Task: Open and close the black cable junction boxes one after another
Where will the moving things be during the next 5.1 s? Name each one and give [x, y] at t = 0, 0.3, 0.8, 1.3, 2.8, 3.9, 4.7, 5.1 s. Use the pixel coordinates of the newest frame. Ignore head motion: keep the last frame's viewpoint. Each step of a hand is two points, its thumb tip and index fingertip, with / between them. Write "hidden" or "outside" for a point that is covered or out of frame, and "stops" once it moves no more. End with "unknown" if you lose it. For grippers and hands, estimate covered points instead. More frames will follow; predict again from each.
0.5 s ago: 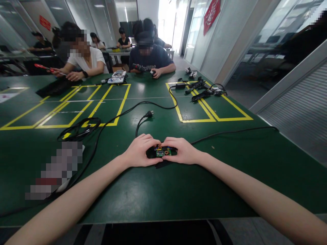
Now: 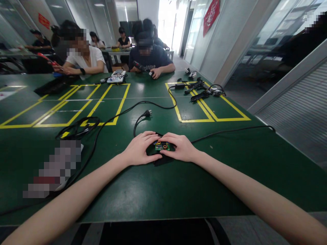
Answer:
green circuit board with power cable: [162, 146] [162, 146] [160, 145] [160, 141] [158, 141] [157, 141] [159, 140] [157, 146]
black junction box base: [163, 161] [162, 159] [163, 157] [162, 152] [160, 151] [157, 152] stops
left hand: [161, 157]/[163, 140] [156, 144]/[159, 142] [154, 142]/[153, 144] [154, 139]/[154, 143] [152, 137]/[152, 141] [152, 137]/[152, 141] [148, 139]/[150, 139] [146, 146]/[146, 145]
right hand: [161, 151]/[157, 143] [159, 151]/[157, 141] [164, 153]/[159, 136] [161, 146]/[160, 140] [167, 145]/[168, 140] [162, 152]/[161, 146] [168, 138]/[166, 139] [168, 144]/[166, 144]

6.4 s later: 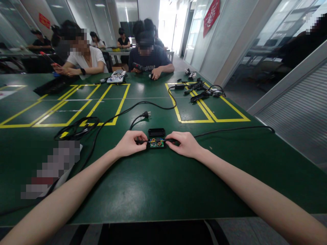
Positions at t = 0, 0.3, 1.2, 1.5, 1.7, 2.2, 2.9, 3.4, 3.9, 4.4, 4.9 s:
left hand: [147, 144]/[147, 144] [146, 145]/[146, 145] [147, 144]/[145, 148] [147, 143]/[145, 147] [146, 145]/[147, 148] [145, 133]/[147, 132] [151, 137]/[149, 135] [147, 131]/[150, 134] [143, 125]/[149, 134] stops
right hand: [167, 142]/[165, 142] [168, 144]/[165, 143] [167, 146]/[167, 145] [166, 145]/[168, 146] [166, 146]/[168, 147] [167, 135]/[161, 130] [165, 137]/[162, 128] [166, 132]/[163, 129] stops

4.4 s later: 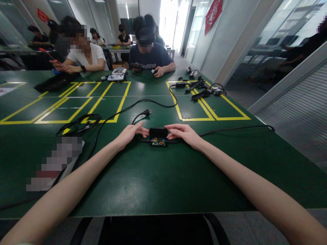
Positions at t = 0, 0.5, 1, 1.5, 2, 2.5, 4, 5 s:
black junction box lid: [158, 133] [159, 133] [159, 134] [159, 135] [159, 139] [159, 139] [161, 142] [163, 144]
left hand: [145, 121]/[149, 133] [144, 122]/[150, 133] [143, 122]/[150, 132] [144, 122]/[149, 132] [145, 122]/[149, 134] [146, 123]/[149, 134] [160, 149]/[158, 140] [159, 149]/[157, 142]
right hand: [168, 132]/[163, 127] [168, 131]/[164, 128] [169, 129]/[164, 126] [171, 127]/[165, 127] [171, 130]/[165, 128] [171, 132]/[164, 131] [162, 149]/[158, 142] [161, 151]/[158, 140]

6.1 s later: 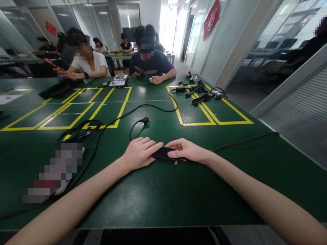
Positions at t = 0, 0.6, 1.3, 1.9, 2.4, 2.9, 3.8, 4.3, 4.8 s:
black junction box lid: [165, 152] [161, 147] [163, 149] [161, 148] [164, 144] [235, 101] [224, 116] [223, 117] [231, 117]
black junction box base: [165, 158] [161, 152] [164, 154] [162, 153] [163, 149] [236, 109] [224, 121] stops
left hand: [159, 154]/[162, 145] [162, 155]/[158, 148] [160, 150]/[158, 149] [160, 153]/[157, 149] [157, 149]/[158, 137] [156, 149]/[158, 148] [156, 149]/[158, 150] stops
right hand: [165, 156]/[162, 156] [163, 152]/[159, 148] [162, 159]/[156, 144] [161, 157]/[156, 146] [166, 151]/[157, 140] [223, 105]/[231, 92] [218, 119]/[222, 113] [218, 122]/[222, 114] [225, 116]/[229, 115]

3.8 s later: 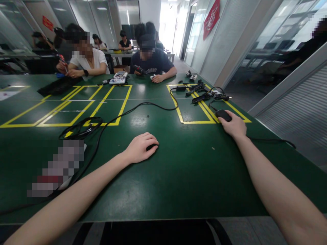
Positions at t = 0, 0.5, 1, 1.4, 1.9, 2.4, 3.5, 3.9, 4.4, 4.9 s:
green circuit board with power cable: hidden hidden [223, 116] [224, 118] [226, 116] [222, 117] [164, 144] [164, 144] [162, 143] [161, 143]
black junction box lid: [223, 115] [222, 115] [230, 116] [231, 116] hidden hidden [163, 134] [163, 133] [162, 133] [161, 133]
black junction box base: [223, 120] [221, 120] [221, 120] [221, 120] [221, 120] [214, 118] [163, 156] [163, 155] stops
left hand: [157, 146]/[159, 147] [157, 147]/[159, 148] [157, 146]/[159, 148] [157, 147]/[158, 148] [157, 147]/[158, 149] [157, 147]/[158, 148] [159, 151]/[161, 140] [156, 143]/[159, 140] [155, 142]/[154, 142] [155, 141]/[157, 139]
right hand: [217, 118]/[222, 112] [218, 120]/[221, 113] [224, 115]/[228, 113] [233, 117]/[234, 116] [223, 117]/[241, 107] [218, 119]/[221, 115] [166, 148]/[161, 140] [165, 148]/[160, 138] stops

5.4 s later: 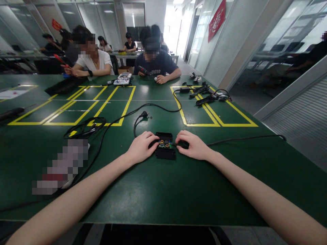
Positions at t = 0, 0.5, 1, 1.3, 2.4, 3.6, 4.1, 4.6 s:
green circuit board with power cable: [165, 145] [164, 144] [164, 144] [164, 144] [164, 142] [166, 152] [165, 148] [165, 148]
left hand: [157, 143]/[159, 140] [157, 143]/[159, 140] [157, 143]/[159, 140] [157, 143]/[159, 140] [152, 142]/[153, 143] [153, 151]/[153, 153] [153, 149]/[154, 149] [154, 149]/[155, 150]
right hand: [177, 146]/[176, 145] [172, 153]/[174, 145] [171, 149]/[173, 143] [171, 148]/[173, 142] [176, 143]/[175, 143] [176, 151]/[178, 152] [176, 148]/[175, 147] [174, 151]/[176, 150]

